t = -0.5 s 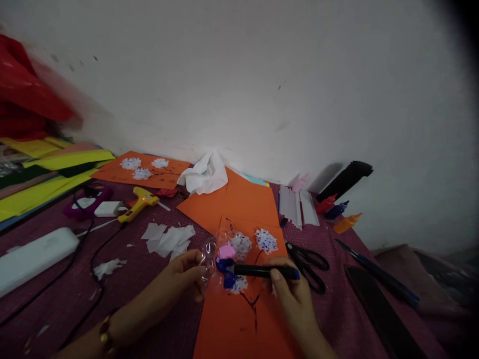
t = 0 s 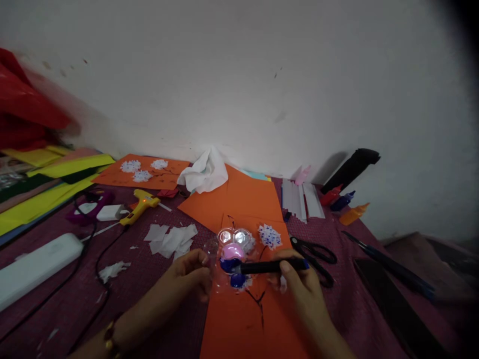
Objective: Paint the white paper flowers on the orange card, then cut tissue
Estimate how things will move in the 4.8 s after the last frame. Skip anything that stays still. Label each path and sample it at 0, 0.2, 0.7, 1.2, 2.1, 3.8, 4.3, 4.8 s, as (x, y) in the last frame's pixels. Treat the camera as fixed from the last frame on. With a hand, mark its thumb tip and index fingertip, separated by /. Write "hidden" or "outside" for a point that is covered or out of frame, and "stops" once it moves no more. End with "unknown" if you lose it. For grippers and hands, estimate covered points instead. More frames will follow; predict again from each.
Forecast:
clear plastic paint palette: (229, 261) (228, 260) (230, 260) (209, 232) (203, 230) (206, 232) (225, 260) (226, 262)
black marker with blue end: (271, 266) (279, 266) (272, 264) (299, 243) (293, 254) (293, 258) (273, 269) (265, 272)
left hand: (216, 272)/(208, 270) (214, 273)/(208, 269) (215, 270)/(209, 269) (195, 245)/(189, 249) (186, 243)/(186, 237) (193, 243)/(187, 250) (211, 261)/(205, 262) (213, 267)/(207, 266)
right hand: (280, 261)/(273, 264) (288, 262)/(281, 263) (283, 258)/(276, 260) (312, 239)/(308, 240) (296, 249)/(294, 252) (301, 254)/(298, 256) (282, 265)/(278, 266) (270, 268)/(267, 270)

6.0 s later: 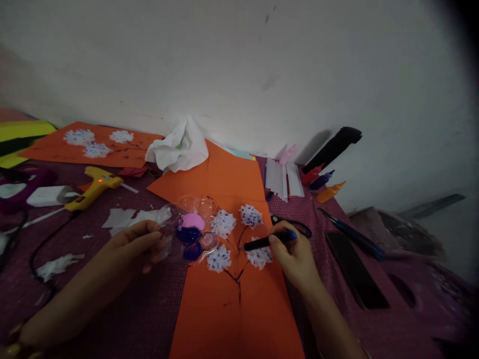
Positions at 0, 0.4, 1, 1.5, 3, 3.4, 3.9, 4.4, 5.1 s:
clear plastic paint palette: (189, 231) (189, 230) (189, 230) (190, 232) (193, 233) (193, 234) (194, 234) (195, 234) (202, 249)
black marker with blue end: (269, 241) (267, 246) (263, 258) (280, 240) (274, 239) (268, 245) (264, 252) (266, 249) (251, 255)
left hand: (172, 237)/(160, 243) (169, 236)/(161, 242) (169, 236)/(160, 241) (170, 237)/(162, 241) (174, 239)/(165, 241) (176, 242)/(165, 243) (175, 242)/(166, 242) (176, 242)/(167, 242) (185, 250)/(178, 252)
right hand: (272, 236)/(270, 240) (271, 240)/(270, 244) (267, 248)/(267, 254) (288, 234)/(287, 237) (279, 230)/(279, 236) (272, 235)/(273, 240) (266, 239)/(269, 247) (269, 238)/(270, 244) (259, 254)/(259, 251)

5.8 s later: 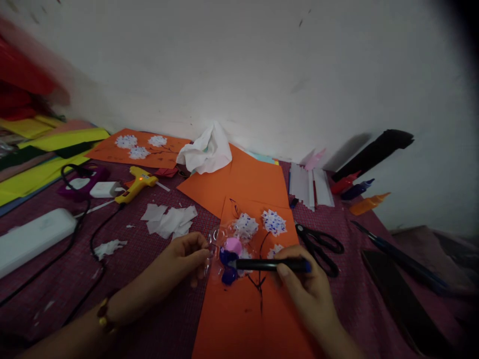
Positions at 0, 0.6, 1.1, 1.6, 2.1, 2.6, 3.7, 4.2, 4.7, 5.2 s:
clear plastic paint palette: (228, 253) (222, 238) (223, 237) (223, 237) (223, 238) (230, 254) (216, 233) stops
black marker with blue end: (270, 264) (296, 260) (290, 264) (286, 276) (305, 250) (274, 258) (285, 249) (287, 251) (291, 260) (288, 253)
left hand: (216, 252)/(206, 256) (205, 240)/(198, 239) (205, 241)/(197, 241) (207, 243)/(199, 240) (206, 242)/(198, 240) (214, 252)/(206, 253) (199, 232)/(190, 241) (200, 234)/(191, 242) stops
right hand: (278, 263)/(277, 264) (301, 248)/(302, 253) (294, 251)/(296, 257) (286, 261)/(289, 266) (314, 240)/(314, 245) (285, 260)/(283, 254) (290, 247)/(289, 247) (293, 248)/(291, 251) (296, 253)/(296, 258) (294, 248)/(293, 253)

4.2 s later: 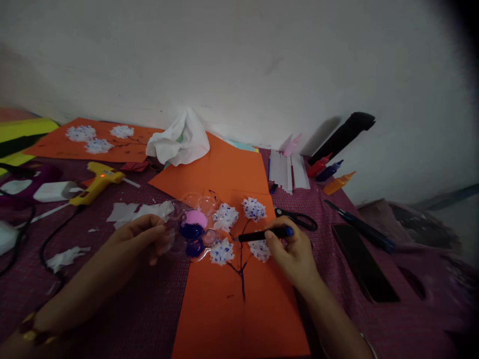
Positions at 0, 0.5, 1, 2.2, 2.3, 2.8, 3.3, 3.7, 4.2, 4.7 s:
clear plastic paint palette: (192, 227) (193, 227) (192, 227) (201, 243) (201, 242) (198, 249) (199, 249) (191, 235) (186, 228) (186, 228)
black marker with blue end: (263, 235) (267, 243) (265, 236) (253, 244) (251, 249) (242, 254) (241, 251) (275, 234) (268, 236) (268, 244)
left hand: (173, 229)/(163, 239) (174, 230)/(164, 237) (175, 231)/(165, 238) (182, 240)/(175, 244) (183, 241)/(175, 245) (184, 243)/(175, 250) (186, 244)/(177, 249) (172, 230)/(164, 238) (167, 226)/(157, 234) (168, 228)/(158, 234)
right hand: (269, 232)/(267, 234) (272, 236)/(272, 241) (270, 232)/(269, 236) (262, 247)/(260, 242) (259, 251)/(256, 247) (251, 251)/(249, 250) (251, 251)/(249, 248) (286, 230)/(284, 231) (272, 232)/(271, 237) (271, 238)/(271, 244)

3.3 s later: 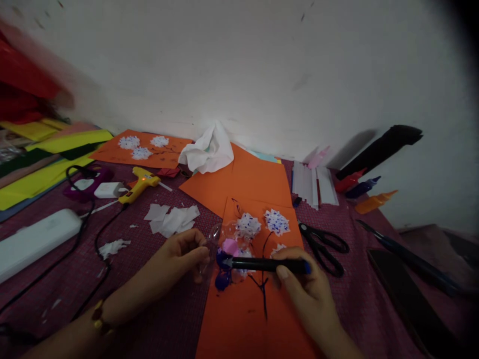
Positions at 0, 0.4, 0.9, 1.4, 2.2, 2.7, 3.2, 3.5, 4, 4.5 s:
clear plastic paint palette: (225, 255) (218, 241) (214, 234) (214, 234) (215, 236) stops
black marker with blue end: (268, 264) (304, 251) (296, 253) (295, 261) (293, 264) (292, 268) (299, 254) (289, 248) (290, 251) (297, 259)
left hand: (214, 249)/(205, 253) (203, 234)/(194, 241) (199, 230)/(189, 236) (199, 232)/(190, 236) (200, 233)/(192, 238) stops
right hand: (278, 265)/(277, 263) (317, 248)/(315, 249) (300, 249)/(299, 254) (299, 255)/(299, 261) (299, 256)/(300, 262) (297, 257)/(298, 263) (304, 247)/(303, 251) (295, 246)/(293, 246) (299, 249)/(297, 251) (301, 250)/(300, 257)

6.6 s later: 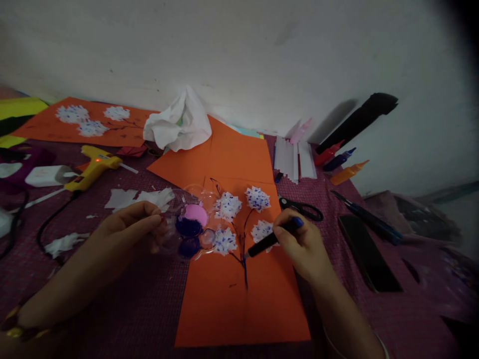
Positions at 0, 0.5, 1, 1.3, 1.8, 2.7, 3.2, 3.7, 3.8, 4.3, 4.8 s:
black marker with blue end: (273, 237) (273, 226) (273, 234) (272, 231) (274, 232) (275, 232) (273, 231) (272, 227) (272, 226) (271, 230) (270, 226)
right hand: (277, 226)/(277, 233) (278, 222)/(277, 227) (277, 227)/(277, 233) (278, 225)/(277, 229) (279, 225)/(278, 230) (278, 225)/(277, 230) (276, 224)/(276, 229) (276, 220)/(275, 224) (276, 220)/(274, 223) (274, 223)/(273, 229) (275, 220)/(274, 225)

